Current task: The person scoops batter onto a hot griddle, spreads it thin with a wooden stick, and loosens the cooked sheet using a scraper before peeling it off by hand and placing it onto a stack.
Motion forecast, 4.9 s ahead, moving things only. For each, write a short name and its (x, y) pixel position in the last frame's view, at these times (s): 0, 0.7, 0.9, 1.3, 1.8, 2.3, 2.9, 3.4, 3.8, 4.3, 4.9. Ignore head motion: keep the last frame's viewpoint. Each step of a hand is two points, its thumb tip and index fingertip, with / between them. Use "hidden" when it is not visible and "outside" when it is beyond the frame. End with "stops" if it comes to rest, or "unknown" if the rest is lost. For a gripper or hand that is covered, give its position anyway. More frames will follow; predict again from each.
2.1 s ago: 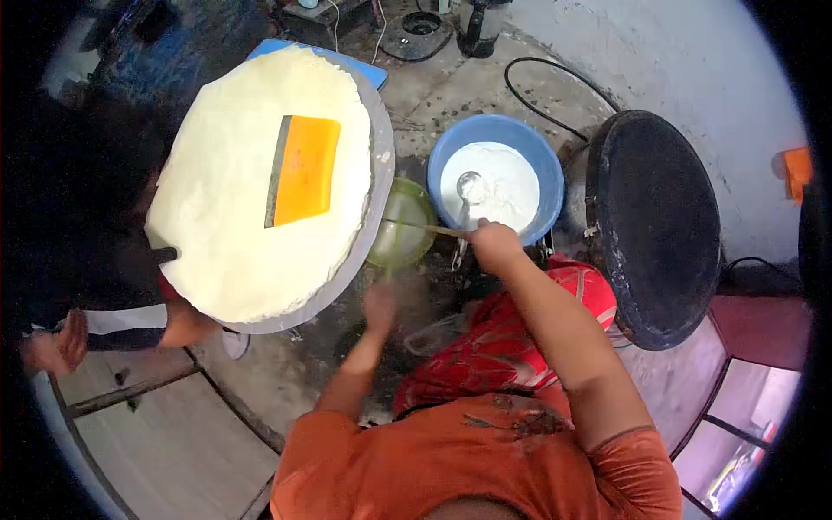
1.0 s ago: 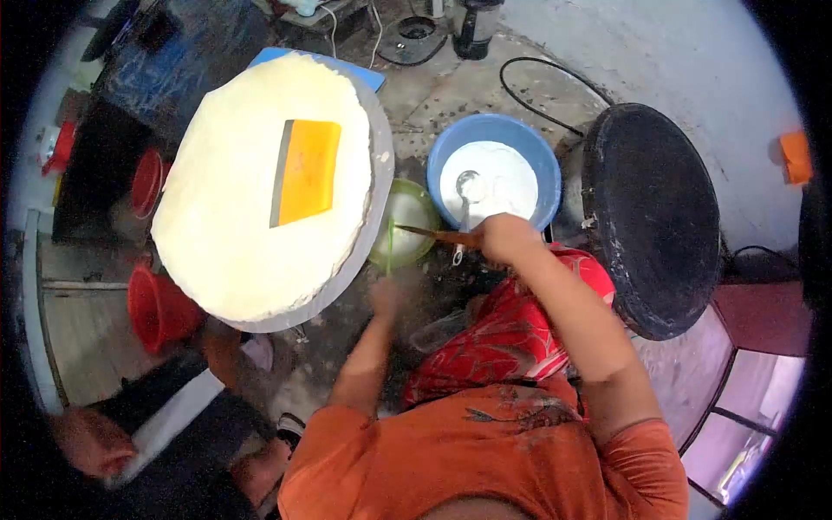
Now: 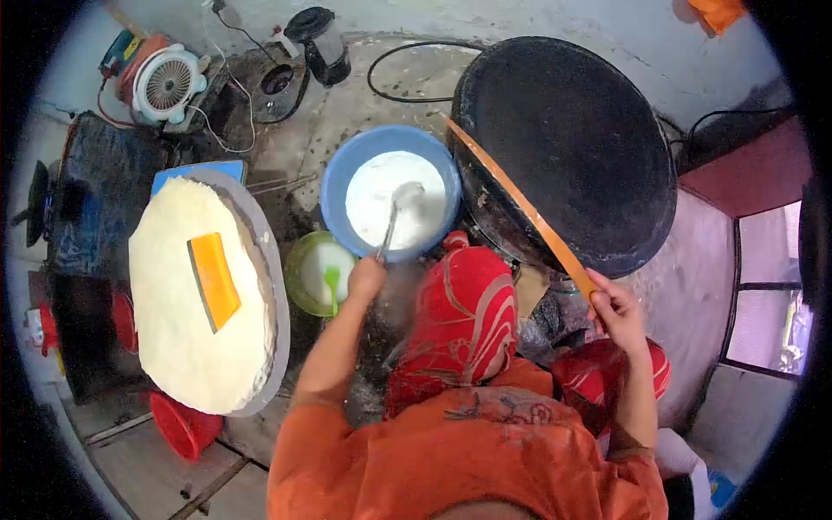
long wooden spreading stick: (524, 204) (524, 207) (523, 207) (523, 208) (515, 208) (514, 209) (525, 202) (534, 200) (539, 202) (570, 186) (553, 155)
metal ladle: (393, 224) (400, 219) (400, 212) (400, 220) (388, 211) (369, 211) (402, 239) (357, 230) (349, 183) (473, 80) (505, 133)
left hand: (379, 259)/(375, 256) (379, 251)/(377, 257) (385, 245)/(381, 245) (385, 255)/(384, 262) (373, 249)/(369, 252) (361, 252)/(358, 252) (386, 252)/(401, 257) (334, 267)/(355, 269) (320, 236)/(350, 232) (439, 118)/(461, 119) (496, 163)/(494, 160)
right hand: (595, 297)/(590, 273) (588, 294)/(584, 267) (583, 292)/(580, 266) (582, 295)/(579, 268) (576, 293)/(574, 264) (574, 295)/(572, 267) (577, 294)/(575, 279) (590, 299)/(585, 290) (601, 301)/(593, 288) (604, 284)/(607, 264) (592, 229)/(591, 199)

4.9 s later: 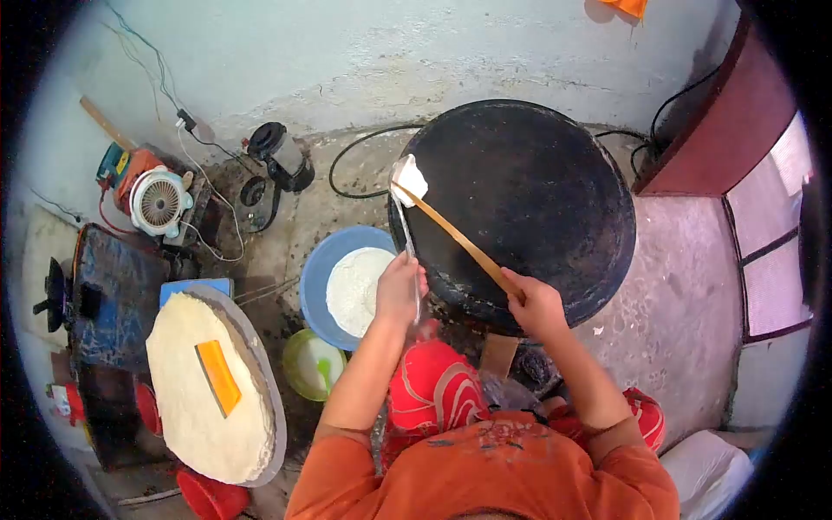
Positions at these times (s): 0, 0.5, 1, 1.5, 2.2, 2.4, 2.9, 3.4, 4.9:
long wooden spreading stick: (462, 240) (473, 235) (457, 243) (465, 190) (490, 172) (450, 191) (511, 162) (477, 176) (562, 159)
metal ladle: (407, 238) (411, 230) (384, 149) (339, 251) (360, 323) stops
left hand: (415, 260)/(415, 256) (418, 259)/(419, 250) (374, 173)/(401, 162) (332, 286)/(348, 266) (355, 344)/(364, 333) stops
right hand: (515, 297)/(508, 270) (519, 287)/(512, 260) (526, 293)/(508, 267) (513, 239)/(502, 214) (522, 215)/(514, 195) (493, 238)/(481, 213) (531, 205)/(530, 181) (507, 231)/(504, 203) (568, 217)/(578, 190)

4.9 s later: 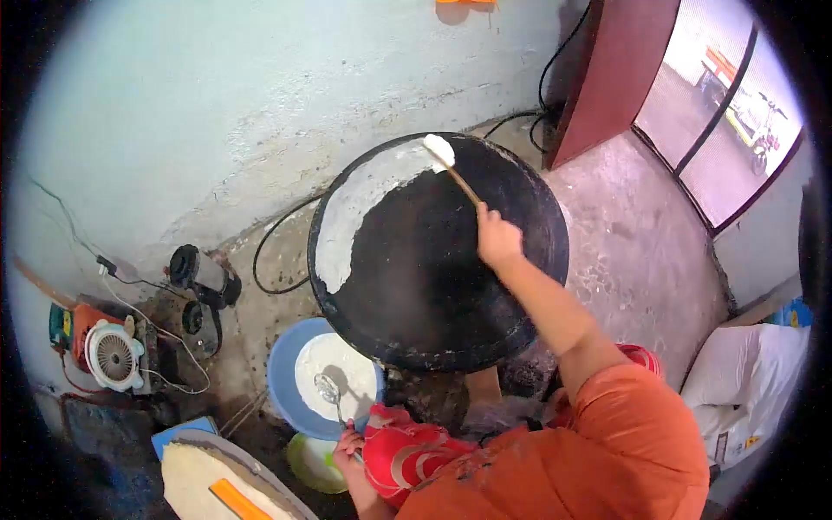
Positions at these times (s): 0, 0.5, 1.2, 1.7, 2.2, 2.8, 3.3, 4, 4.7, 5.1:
long wooden spreading stick: (460, 182) (490, 181) (511, 184) (484, 196) (461, 209) (438, 243) (468, 246) (435, 280) (436, 361) (368, 356)
metal ladle: (339, 412) (323, 420) (312, 426) (312, 418) (316, 420) (314, 422) (310, 425) (306, 431) (301, 441) (299, 445)
left hand: (348, 439)/(348, 422) (331, 438)/(331, 427) (315, 444)/(319, 428) (315, 437)/(323, 422) (312, 437)/(325, 422) (314, 438)/(324, 426) (311, 439)/(325, 427) (306, 443)/(319, 431) (301, 453)/(313, 442) (299, 454)/(311, 445)
right hand: (488, 236)/(488, 205) (511, 230)/(514, 208) (540, 204)/(528, 195) (512, 216)/(504, 210) (496, 230)/(488, 222) (472, 262)/(464, 254) (504, 264)/(497, 255) (476, 304)/(466, 295) (486, 388)/(478, 371) (400, 387)/(386, 358)

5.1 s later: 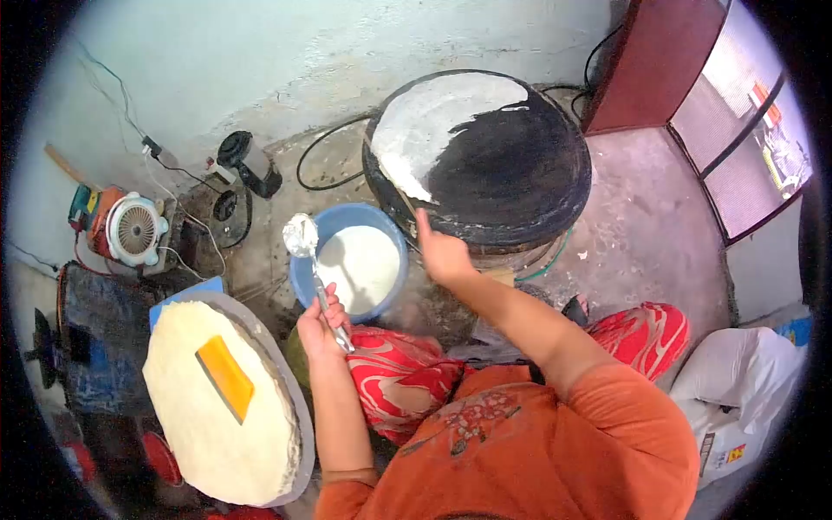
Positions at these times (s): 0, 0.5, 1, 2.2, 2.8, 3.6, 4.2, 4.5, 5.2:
long wooden spreading stick: (410, 205) (404, 217) (421, 214) (494, 217) (523, 224) (576, 189) (578, 214) (576, 155) (583, 127)
metal ladle: (318, 283) (310, 286) (316, 287) (328, 282) (338, 274) (353, 257) (364, 243) (368, 238) (370, 235)
left hand: (314, 296)/(330, 285) (307, 301)/(323, 290) (311, 301)/(329, 291) (321, 296)/(340, 286) (331, 288)/(350, 279) (344, 269)/(362, 262) (357, 256)/(372, 248) (361, 252)/(376, 243) (361, 246)/(377, 238)
right hand: (431, 243)/(425, 210) (416, 282)/(421, 241) (424, 268)/(433, 230) (508, 285)/(510, 249) (537, 268)/(536, 244) (592, 233)/(589, 211) (602, 230)/(593, 212) (601, 182)/(592, 163) (599, 143)/(587, 129)

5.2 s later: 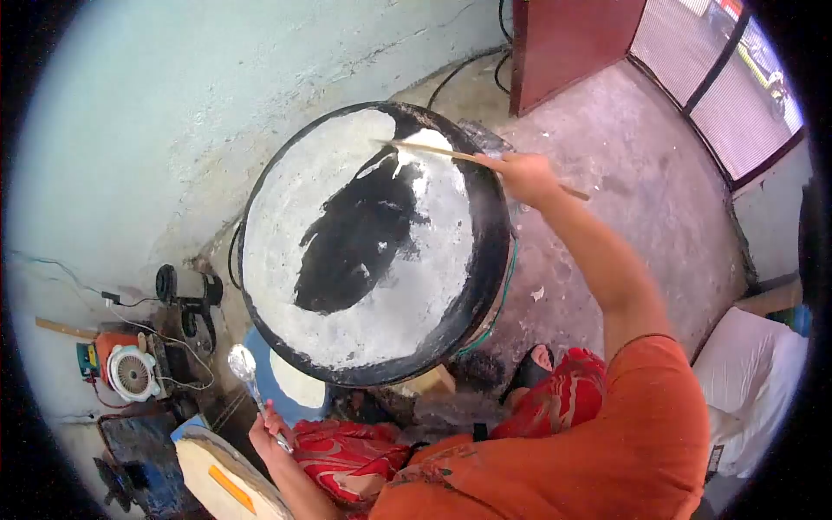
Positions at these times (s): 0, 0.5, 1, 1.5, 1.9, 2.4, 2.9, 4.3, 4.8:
long wooden spreading stick: (476, 160) (435, 133) (450, 179) (415, 207) (369, 227) (361, 258) (338, 292) (364, 283) (364, 311)
metal ladle: (259, 399) (256, 392) (255, 398) (251, 412) (249, 416) stops
left hand: (256, 411)/(265, 401) (256, 407)/(264, 398) (255, 413)/(264, 405) (254, 425)/(260, 417) (251, 427)/(259, 419) stops
right hand: (510, 175)/(483, 162) (451, 142)/(441, 132) (471, 191)/(462, 179) (455, 234)/(448, 222) (405, 250)/(398, 236) (397, 278)/(392, 267) (387, 305)/(383, 295) (418, 330)/(403, 306) (410, 350)/(396, 331)

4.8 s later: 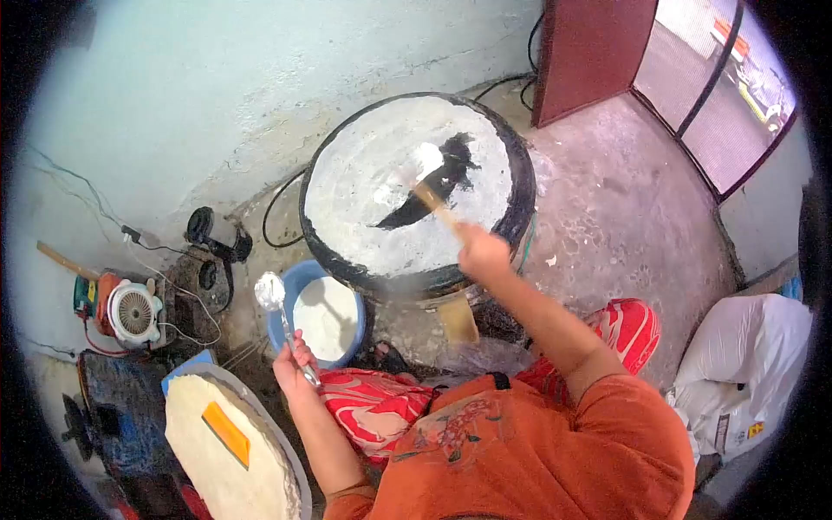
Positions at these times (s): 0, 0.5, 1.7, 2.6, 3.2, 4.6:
long wooden spreading stick: (438, 208) (443, 208) (508, 193) (471, 239) (458, 257) (501, 210)
right hand: (470, 244)/(461, 226) (482, 248)/(474, 229) (525, 211)/(517, 206) (491, 245)/(482, 239) (478, 277)/(467, 257) (529, 259)/(527, 235)

